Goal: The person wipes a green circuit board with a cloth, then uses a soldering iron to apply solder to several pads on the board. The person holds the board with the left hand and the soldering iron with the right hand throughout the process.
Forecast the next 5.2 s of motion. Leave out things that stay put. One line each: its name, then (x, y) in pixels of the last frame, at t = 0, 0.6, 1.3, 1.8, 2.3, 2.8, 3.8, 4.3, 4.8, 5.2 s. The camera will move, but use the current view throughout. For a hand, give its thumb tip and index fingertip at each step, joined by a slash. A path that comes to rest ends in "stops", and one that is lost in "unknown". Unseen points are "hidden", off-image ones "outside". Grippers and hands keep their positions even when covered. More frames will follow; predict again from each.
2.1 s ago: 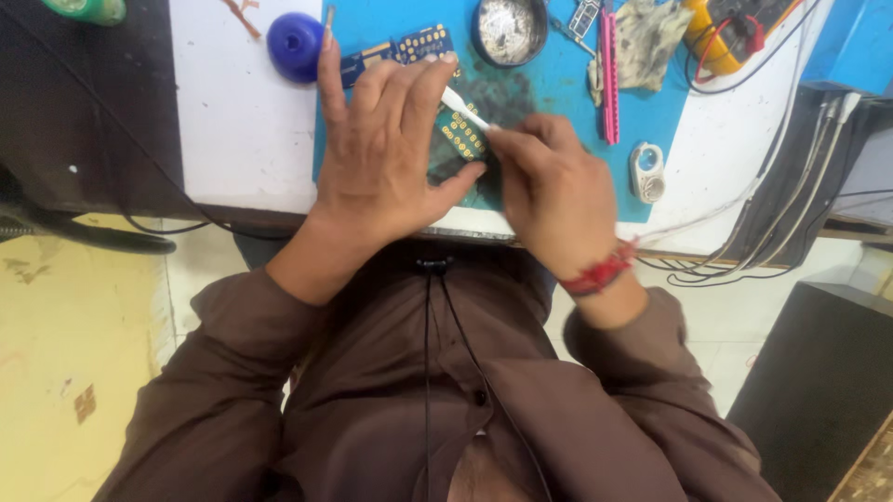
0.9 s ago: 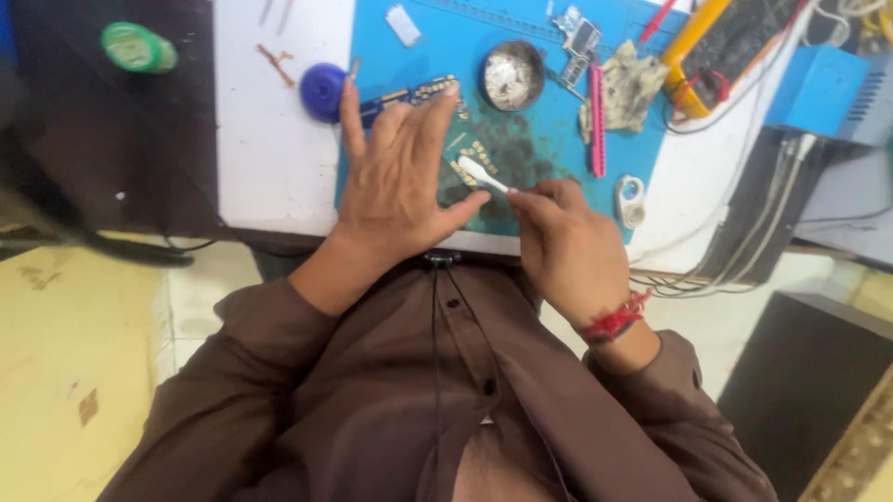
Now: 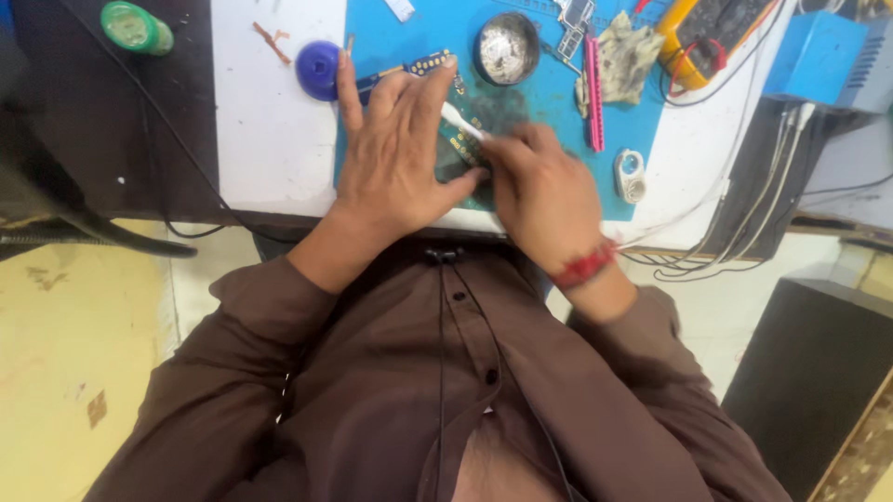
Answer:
green circuit board: (458, 138) (452, 149) (454, 137) (484, 128) (493, 135) (488, 141) (495, 139) (495, 139) (492, 140) (486, 134)
white and red toothbrush: (472, 130) (460, 122) (455, 124) (654, 80) (688, 70) (687, 75) (686, 87) stops
stained beige cloth: (625, 60) (625, 60) (625, 60) (625, 60) (625, 62) (700, 49) (495, 150) (496, 207) (486, 140) (471, 157)
blue circuit board: (410, 68) (410, 68) (410, 68) (410, 68) (418, 80) (391, 61) stops
left hand: (475, 175)/(441, 61) (468, 176)/(429, 65) (472, 175)/(436, 71) (487, 183)/(438, 71) (465, 154)/(472, 89) (475, 161)/(431, 70) (478, 192)/(489, 174) (472, 174)/(471, 162) (447, 165)/(450, 87) (451, 153)/(455, 97)
right hand: (500, 170)/(490, 152) (499, 169)/(492, 150) (486, 174)/(478, 147) (653, 111)/(657, 100) (610, 86)/(629, 95) (713, 85)/(699, 89) (486, 224)/(536, 158) (514, 236)/(496, 224) (480, 168)/(479, 145) (474, 198)/(464, 164)

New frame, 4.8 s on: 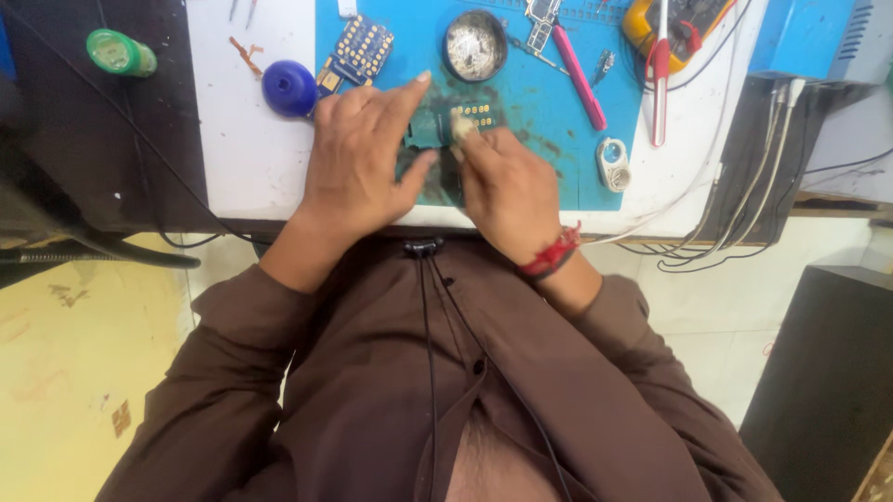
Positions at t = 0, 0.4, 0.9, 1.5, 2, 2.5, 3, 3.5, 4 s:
green circuit board: (446, 124) (440, 118) (438, 115) (443, 112) (446, 112) (447, 114) (451, 106) stops
stained beige cloth: (465, 130) (451, 148) (449, 160) (477, 108) (466, 115) (467, 125) (462, 121) (471, 121) (473, 124)
left hand: (430, 157)/(424, 78) (433, 145)/(430, 87) (435, 145)/(431, 88) (435, 151)/(429, 93) stops
right hand: (464, 159)/(461, 135) (460, 189)/(447, 155) (461, 194)/(452, 161) (469, 153)/(469, 134) (464, 152)/(456, 125) (466, 130)/(467, 117) (461, 133)/(461, 121) (471, 139)/(467, 121) (478, 152)/(469, 126)

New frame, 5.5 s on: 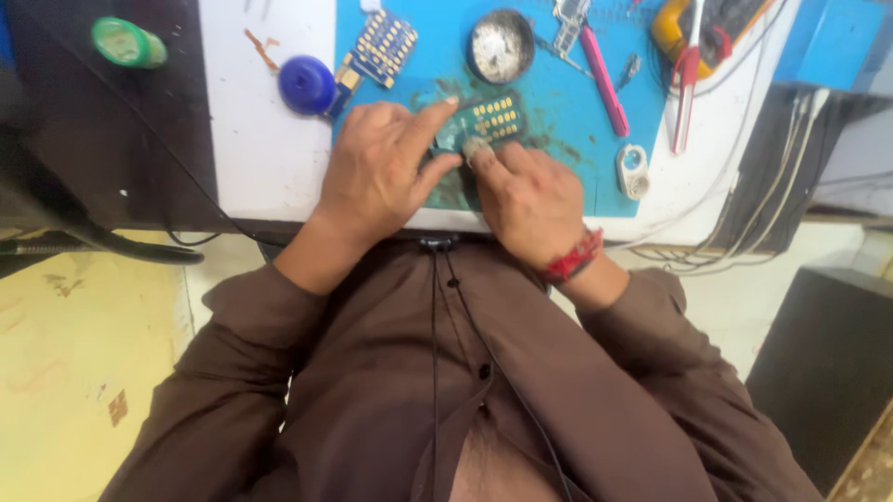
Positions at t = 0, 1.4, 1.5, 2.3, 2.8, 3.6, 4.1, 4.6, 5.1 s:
green circuit board: (472, 125) (473, 125) (470, 129) (477, 152) (447, 139) (456, 137) stops
stained beige cloth: (474, 148) (479, 159) (489, 165) (548, 142) (467, 122) (484, 143) (496, 128) (478, 134) (461, 153)
left hand: (457, 158)/(453, 97) (458, 160)/(451, 99) (459, 164)/(451, 105) (465, 174)/(500, 107) (453, 159)/(450, 106) (454, 158)/(451, 117) stops
right hand: (480, 166)/(467, 140) (487, 183)/(478, 163) (489, 185)/(490, 172) (537, 157)/(544, 139) (464, 168)/(465, 139) (479, 190)/(481, 152) (489, 174)/(490, 145) (471, 182)/(473, 148) (480, 198)/(459, 161)

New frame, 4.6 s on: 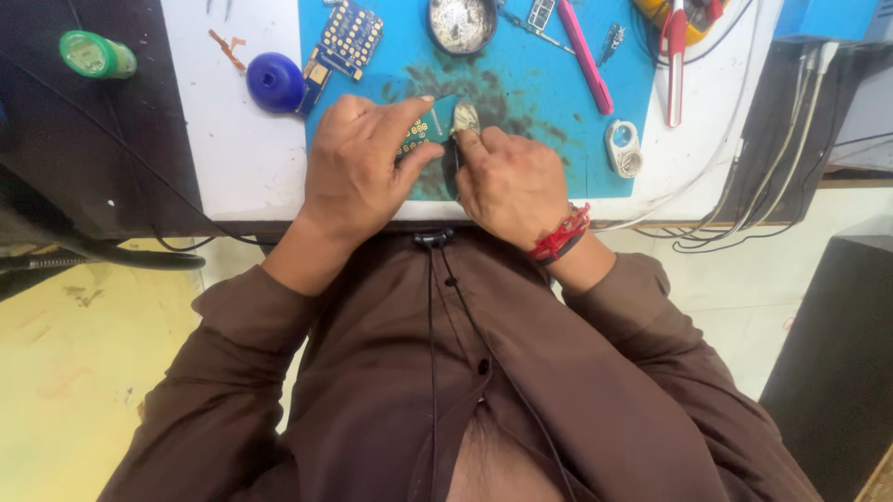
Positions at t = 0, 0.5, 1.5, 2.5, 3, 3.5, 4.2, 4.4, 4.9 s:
stained beige cloth: (465, 117) (448, 139) (459, 106) (439, 139) (468, 95) (416, 142) (459, 98) (452, 102) (412, 120)
left hand: (440, 151)/(426, 103) (438, 151)/(430, 104) (422, 157)/(405, 104) (421, 155)/(404, 108) (426, 157)/(407, 106) (417, 162)/(410, 99) (415, 209)/(395, 159) (418, 212)/(399, 160) (418, 209)/(388, 152)
right hand: (461, 168)/(460, 133) (471, 184)/(446, 147) (457, 154)/(453, 119) (444, 184)/(435, 138) (467, 145)/(462, 100) (450, 175)/(419, 143) (451, 152)/(449, 104) (448, 156)/(443, 104) (423, 173)/(408, 125)

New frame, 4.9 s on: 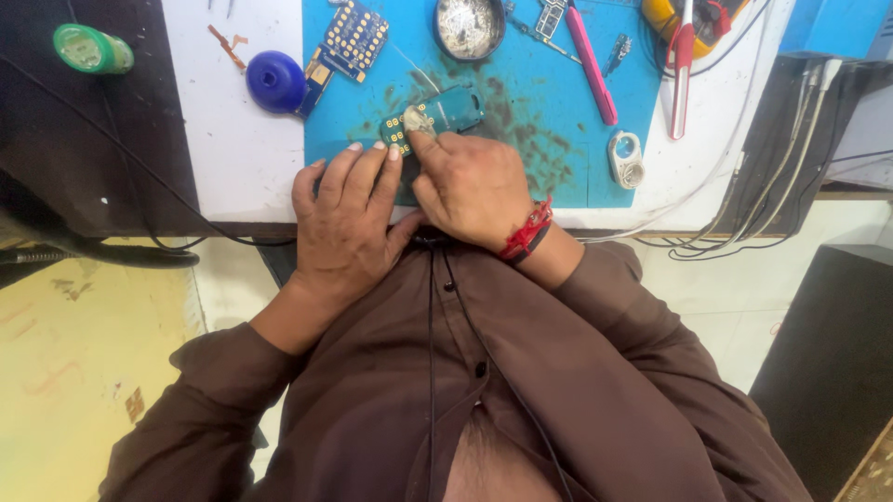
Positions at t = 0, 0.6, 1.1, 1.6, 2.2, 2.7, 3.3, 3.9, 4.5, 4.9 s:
green circuit board: (438, 116) (430, 119) (413, 126) (422, 115) (424, 111) (430, 113) (432, 112) (434, 116) stops
stained beige cloth: (416, 121) (402, 144) (429, 115) (418, 118) (423, 127) (416, 128) (410, 120) (416, 123) (471, 108) (445, 124)
right hand: (425, 175)/(412, 126) (427, 175)/(402, 144) (432, 135)/(422, 113) (420, 139)/(412, 120) (428, 134)/(418, 116) (418, 152)/(407, 134) (423, 152)/(405, 128) (425, 159)/(405, 126) (457, 154)/(456, 99) (433, 176)/(435, 112)

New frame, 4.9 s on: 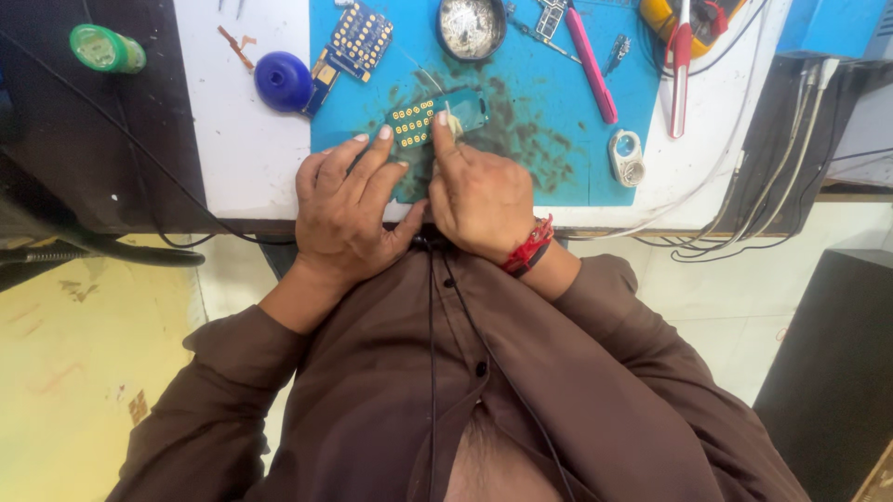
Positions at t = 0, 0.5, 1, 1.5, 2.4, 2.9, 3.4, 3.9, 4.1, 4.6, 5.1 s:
stained beige cloth: (449, 124) (426, 169) (495, 182) (459, 191) (451, 201) (459, 221) (551, 190) (508, 110) (492, 113) (503, 108) (478, 104)
left hand: (419, 199)/(399, 164) (421, 199)/(399, 165) (467, 186)/(470, 148) (448, 199)/(428, 195) (447, 205)/(452, 195) (464, 185)/(460, 157) (525, 210)/(545, 159) (440, 428)/(455, 450) (507, 184)/(487, 197) (554, 161)/(557, 113) (422, 152)/(405, 87)
right hand: (437, 175)/(440, 111) (450, 194)/(421, 159) (518, 171)/(466, 138) (495, 216)/(487, 162) (490, 237)/(498, 183) (476, 245)/(471, 235) (581, 141)/(551, 145) (506, 126)/(507, 101) (491, 131)/(491, 110) (498, 127)/(503, 103) (470, 141)/(470, 102)

